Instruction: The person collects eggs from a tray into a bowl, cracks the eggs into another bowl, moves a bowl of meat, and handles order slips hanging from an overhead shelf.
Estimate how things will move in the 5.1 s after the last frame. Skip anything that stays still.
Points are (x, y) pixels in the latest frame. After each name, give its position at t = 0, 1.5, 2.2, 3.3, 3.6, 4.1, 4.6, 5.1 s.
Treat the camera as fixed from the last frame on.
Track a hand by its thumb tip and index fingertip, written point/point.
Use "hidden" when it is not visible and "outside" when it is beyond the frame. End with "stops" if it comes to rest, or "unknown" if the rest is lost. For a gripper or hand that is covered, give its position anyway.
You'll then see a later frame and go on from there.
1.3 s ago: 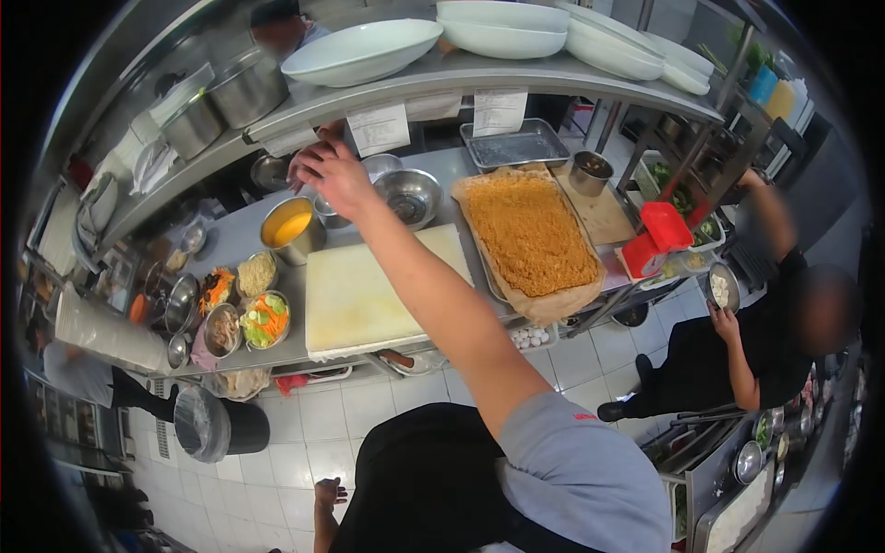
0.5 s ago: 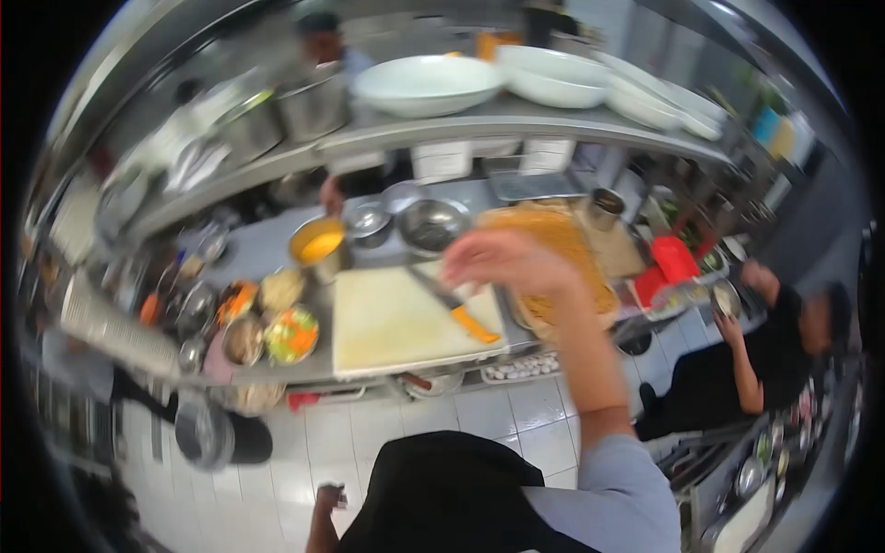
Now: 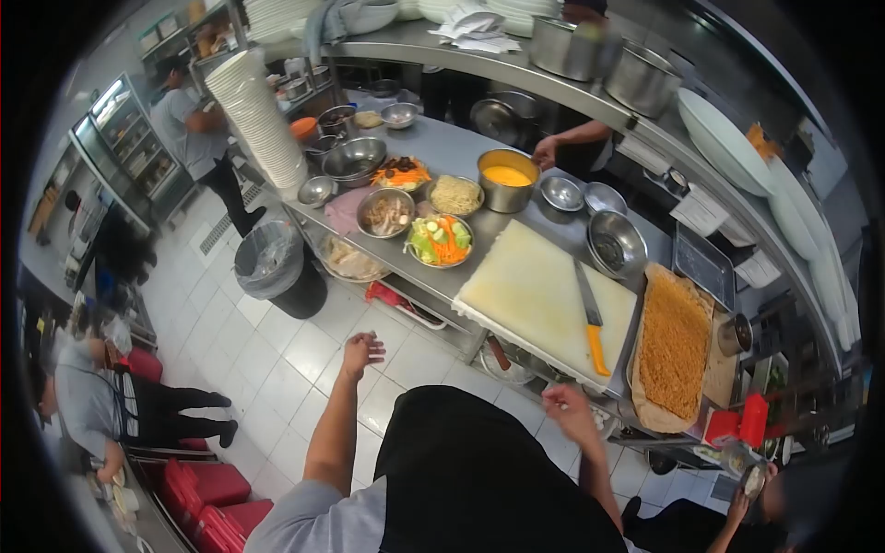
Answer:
white paper cup: hidden (239, 53) hidden (284, 209) (369, 188) (519, 166) (513, 191) (460, 139)
left hand: (373, 329)/(377, 335) (204, 45)/(207, 47) (252, 134)/(259, 127) (257, 225)/(266, 219) (312, 195)/(320, 190) (431, 188)/(431, 194) (446, 196)/(448, 194) (434, 185)/(437, 186)
right hand: (546, 399)/(549, 393) (384, 314)/(394, 304) (303, 263)/(314, 258) (299, 217)/(308, 221) (403, 225)/(409, 230) (527, 185)/(530, 191) (506, 212)/(520, 211) (569, 242)/(567, 239)

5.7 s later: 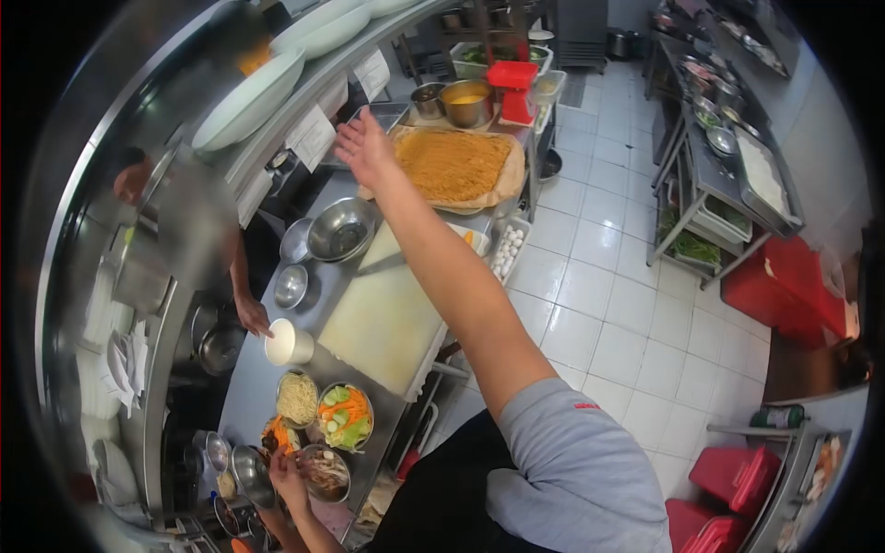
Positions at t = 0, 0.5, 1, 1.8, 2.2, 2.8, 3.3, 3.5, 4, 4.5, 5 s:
white order slip: (254, 196) (254, 196) (254, 196) (254, 196) (254, 215) stops
left hand: (289, 451)/(283, 442) (266, 513)/(267, 511) outside outside outside outside (225, 274)/(236, 264) (230, 230)/(240, 223) stops
right hand: (366, 103)/(350, 116) (370, 189)/(359, 197) (375, 422)/(377, 426) (296, 199)/(294, 192) (263, 194)/(270, 202) (258, 190)/(263, 196) (258, 183)/(260, 197) (293, 172)/(283, 190) (332, 141)/(327, 144) (337, 134)/(329, 134) (325, 135)/(316, 135)

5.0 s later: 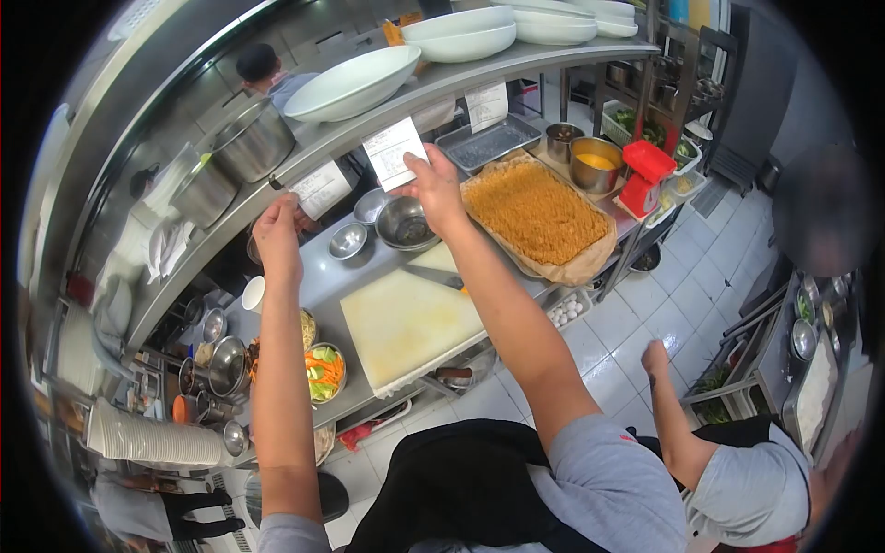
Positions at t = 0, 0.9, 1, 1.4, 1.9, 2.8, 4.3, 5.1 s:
white oval dish: (353, 83) (353, 83) (353, 83) (353, 83) (353, 83) (353, 83) (336, 88) (330, 338)
white order slip: (396, 152) (363, 188) (357, 181) (351, 175) stops
left hand: (289, 192)/(300, 192) (290, 190)/(298, 188) (293, 187)/(301, 187) (307, 183)/(307, 190) (256, 253)/(259, 237) (121, 312)/(118, 295) (220, 385)/(222, 377) (246, 389)/(245, 381)
right hand: (406, 153)/(402, 146) (378, 192)/(370, 190) (374, 184)/(365, 183) (365, 172)/(361, 170) (415, 352)/(412, 348) (334, 374)/(333, 368) (370, 84)/(368, 64) (385, 335)/(388, 318)

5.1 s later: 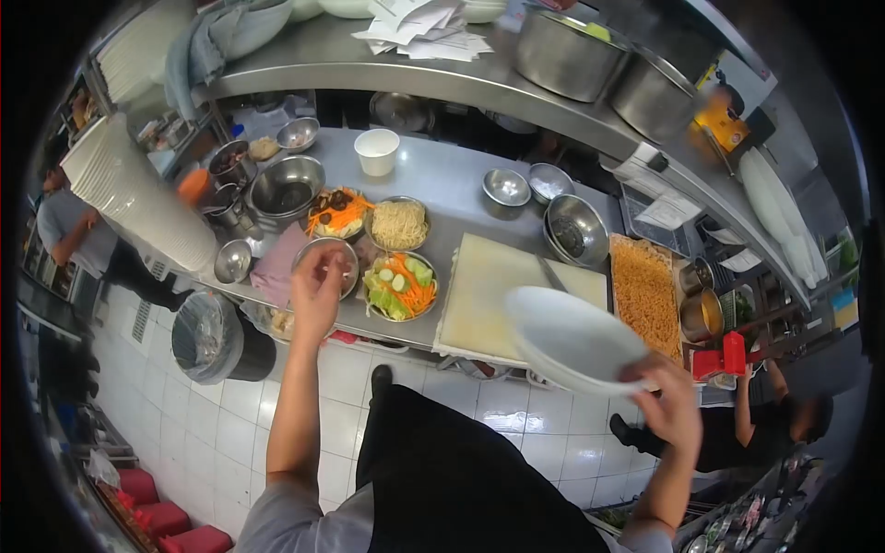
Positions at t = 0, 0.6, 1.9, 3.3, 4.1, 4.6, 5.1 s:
white oval dish: (577, 340) hidden (461, 178) stops
small steel bowl: (506, 189) hidden (510, 199) (537, 382) hidden hidden hidden
left hand: (339, 255)/(344, 245) (364, 161)/(363, 146) (500, 214)/(497, 204) (525, 381)/(523, 381) (527, 395)/(526, 394) (581, 326)/(583, 323) (594, 229)/(581, 208)
right hand: (632, 386)/(639, 372) (463, 199)/(466, 191) (553, 420)/(553, 414) (563, 532)/(564, 529) (608, 440)/(606, 440) (572, 418)/(570, 417) (590, 441)/(587, 440)

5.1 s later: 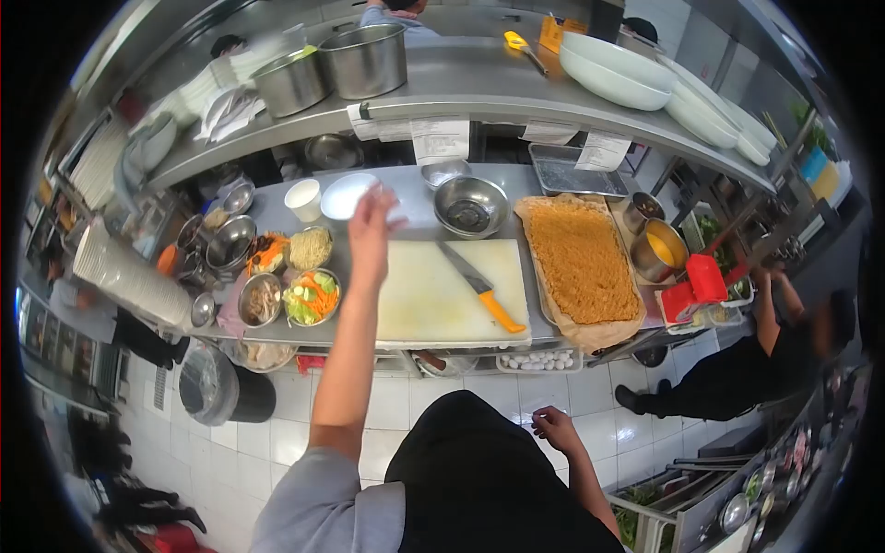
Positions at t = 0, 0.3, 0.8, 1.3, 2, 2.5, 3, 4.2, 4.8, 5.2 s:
white order slip: (394, 130) (394, 130) (390, 145) (396, 138) (386, 134) (386, 134) (386, 134) (522, 144) (524, 143) (530, 144)
white order slip: (440, 141) (440, 141) (440, 141) (440, 141) (440, 141) (440, 141) (440, 141) (571, 148) (584, 152) (585, 151)
white order slip: (549, 133) (549, 133) (549, 133) (549, 133) (578, 155) (639, 171) (623, 148) stops
white order slip: (603, 152) (603, 152) (603, 152) (603, 152) (625, 166) (652, 174) (651, 164) stops
left hand: (384, 192)/(383, 181) (360, 128)/(363, 132) (358, 132)/(373, 136) (364, 132)/(371, 138) (568, 138)/(567, 145) (629, 140)/(624, 150) (381, 154)/(369, 147) (512, 124)/(505, 112) (516, 124)/(506, 110) (508, 124)/(504, 118)
right hand: (534, 414)/(534, 413) (539, 409)/(541, 407) (532, 350)/(527, 345) (551, 176)/(557, 167) (641, 151)/(637, 151) (665, 155)/(658, 155) (497, 170)/(496, 160) (588, 148)/(577, 144) (574, 164)/(563, 152) (553, 154)/(555, 145)

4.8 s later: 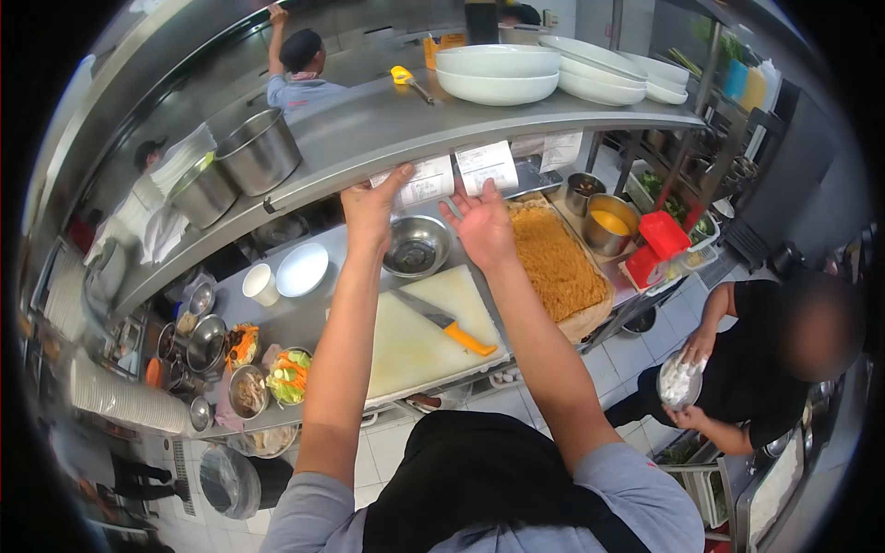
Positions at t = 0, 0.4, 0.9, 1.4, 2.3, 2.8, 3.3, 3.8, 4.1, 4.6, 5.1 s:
white order slip: (426, 180) (432, 178) (395, 188) hidden hidden hidden hidden hidden hidden hidden hidden
left hand: (410, 166)/(398, 155) (403, 169)/(400, 163) (370, 170)/(372, 169) (325, 200)/(340, 193) (337, 464)/(343, 460) (327, 440)/(333, 435) (249, 310)/(271, 296) (312, 196)/(328, 198) (299, 203)/(317, 197) (297, 205)/(310, 207) (292, 204)/(306, 203)
right hand: (480, 182)/(467, 174) (456, 180)/(457, 170) (456, 184)/(459, 173) (438, 356)/(436, 345) (451, 476)/(449, 470) (456, 481)/(456, 474) (406, 474)/(408, 468) (449, 466)/(450, 460) (455, 460)/(460, 454) (449, 469)/(456, 459) (450, 480)/(459, 469)

